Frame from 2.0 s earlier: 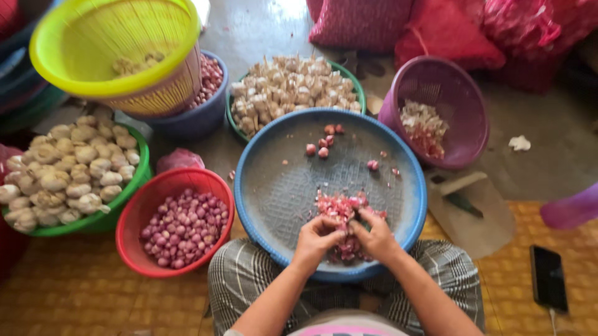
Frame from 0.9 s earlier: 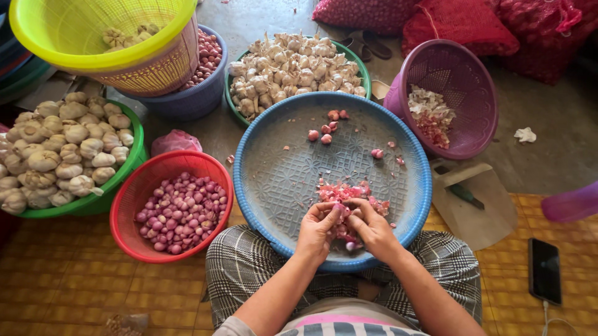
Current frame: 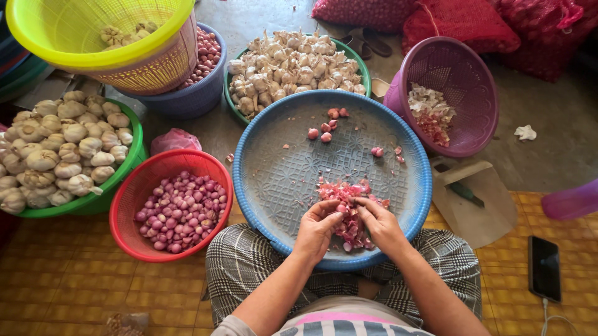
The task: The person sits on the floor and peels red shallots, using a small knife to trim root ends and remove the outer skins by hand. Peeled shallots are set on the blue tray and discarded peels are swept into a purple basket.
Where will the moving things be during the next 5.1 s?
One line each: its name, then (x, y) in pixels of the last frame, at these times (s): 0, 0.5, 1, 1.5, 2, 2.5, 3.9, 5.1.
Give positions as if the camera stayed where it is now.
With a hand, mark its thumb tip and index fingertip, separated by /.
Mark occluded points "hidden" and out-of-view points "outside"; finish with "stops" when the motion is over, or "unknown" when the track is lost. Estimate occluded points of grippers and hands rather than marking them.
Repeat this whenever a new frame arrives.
right hand: (360, 209)/(353, 199) (358, 215)/(351, 204) (362, 210)/(361, 205) (352, 224)/(349, 206) (355, 223)/(349, 208) (357, 221)/(350, 209) (361, 221)/(355, 209) (360, 225)/(354, 210)

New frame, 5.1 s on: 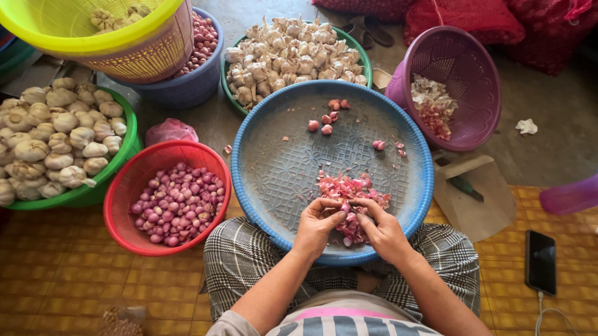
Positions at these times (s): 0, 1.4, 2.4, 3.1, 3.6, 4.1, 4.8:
small green-handled knife: (360, 210) (359, 213) (319, 198) (353, 216) (362, 200) (354, 208) (353, 209)
small red shallot: hidden hidden hidden (335, 211) (337, 202) (343, 208) (347, 210)
left hand: (343, 212)/(338, 204) (339, 211)/(338, 205) (268, 186)/(263, 183) (334, 207)/(334, 202) (335, 200)/(340, 193) (337, 205)/(339, 201) (346, 209)/(345, 205)
right hand: (359, 218)/(353, 203) (359, 220)/(352, 207) (315, 209)/(307, 191) (348, 226)/(343, 210) (349, 205)/(349, 185) (352, 213)/(344, 201) (354, 210)/(354, 204)

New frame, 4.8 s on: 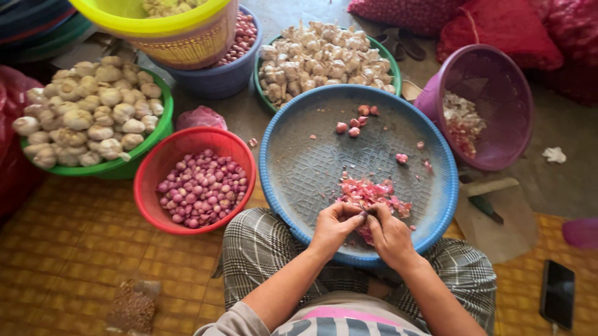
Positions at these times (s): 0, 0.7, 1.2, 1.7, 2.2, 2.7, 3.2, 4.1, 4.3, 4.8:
small green-handled knife: (370, 216) (369, 216) (370, 216) (377, 232) (377, 233) (375, 231) (374, 222) (387, 211) (370, 211) (410, 164)
small red shallot: (363, 216) (356, 210) (356, 211) (357, 209) (356, 212) (358, 212) (357, 213) (360, 215) (348, 211) hidden
left hand: (362, 215)/(362, 210) (352, 209)/(349, 205) (353, 211)/(351, 206) (350, 211)/(349, 205) (353, 213)/(352, 207) (353, 214)/(353, 206) (355, 214)/(355, 207) (356, 215)/(356, 209) (344, 213)/(345, 206) (258, 180)/(253, 171)
right hand: (371, 217)/(371, 211) (368, 218)/(361, 208) (369, 219)/(361, 206) (375, 219)/(366, 206) (371, 224)/(365, 209) (371, 224)/(364, 208) (369, 225)/(364, 210) (373, 210)/(382, 184) (359, 214)/(361, 187) (395, 156)/(408, 145)

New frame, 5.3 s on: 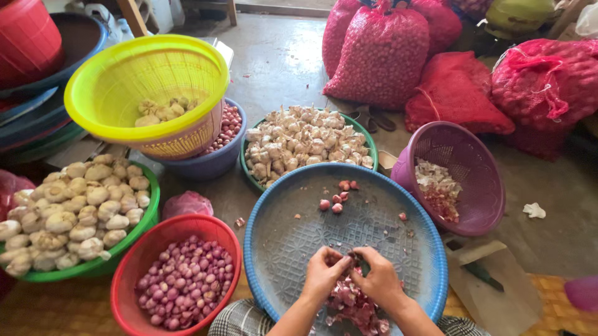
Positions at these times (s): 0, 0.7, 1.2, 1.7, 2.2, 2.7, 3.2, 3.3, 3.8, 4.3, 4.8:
small green-handled knife: (362, 264) (371, 264) (369, 271) (364, 281) (365, 283) (369, 294) (364, 290) (366, 288) (369, 289) (353, 286) (368, 281)
double-lobed red shallot: (349, 260) (342, 265) (346, 273) (344, 272) (346, 272) (346, 273) (346, 272) (347, 272) (346, 274) (339, 280) (344, 274)
left hand: (351, 254)/(345, 255) (333, 260)/(334, 257) (344, 268)/(345, 267) (346, 273)/(341, 264) (347, 274)/(344, 270) (344, 273)/(345, 267) (343, 273)/(341, 262) (343, 273)/(342, 262) (346, 276)/(343, 264) (331, 263)/(336, 261) (344, 271)/(345, 266)
right hand: (348, 267)/(351, 249) (356, 271)/(356, 258) (352, 272)/(357, 245) (360, 281)/(352, 270) (360, 280)/(353, 267) (365, 279)/(353, 270) (360, 276)/(350, 267) (363, 272)/(354, 263) (366, 279)/(359, 265) (343, 292)/(343, 271) (356, 280)/(362, 259)

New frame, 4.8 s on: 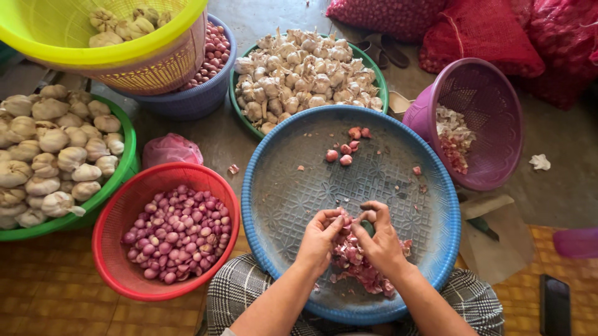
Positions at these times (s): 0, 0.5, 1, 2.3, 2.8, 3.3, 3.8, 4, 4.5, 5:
small green-handled knife: (366, 227) (358, 236) (358, 228) (373, 235) (362, 240) (379, 241) (375, 251) (374, 251) (374, 246) (372, 244)
left hand: (341, 216)/(343, 211) (343, 220)/(339, 208) (342, 220)/(338, 213) (345, 222)/(343, 210) (347, 224)/(345, 218) (349, 224)/(352, 213) (351, 229)/(351, 217) stops
right hand: (354, 226)/(362, 205) (357, 227)/(351, 212) (353, 228)/(353, 213) (371, 225)/(363, 211) (361, 227)/(357, 221) (375, 228)/(365, 211) (368, 236)/(358, 219) (368, 235)/(358, 218) (373, 227)/(363, 225) (370, 225)/(361, 224)

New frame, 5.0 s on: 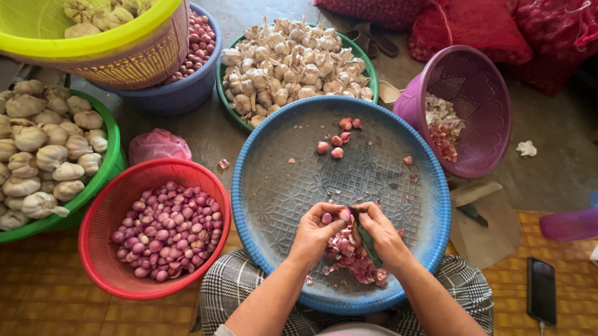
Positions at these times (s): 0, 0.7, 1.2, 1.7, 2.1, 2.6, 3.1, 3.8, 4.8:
right hand: (362, 216)/(353, 215) (358, 219)/(348, 214) (361, 215)/(350, 213) (359, 220)/(349, 216) (356, 229)/(352, 211) (358, 227)/(350, 212) (359, 225)/(350, 212) (357, 229)/(350, 213) (358, 222)/(351, 209)

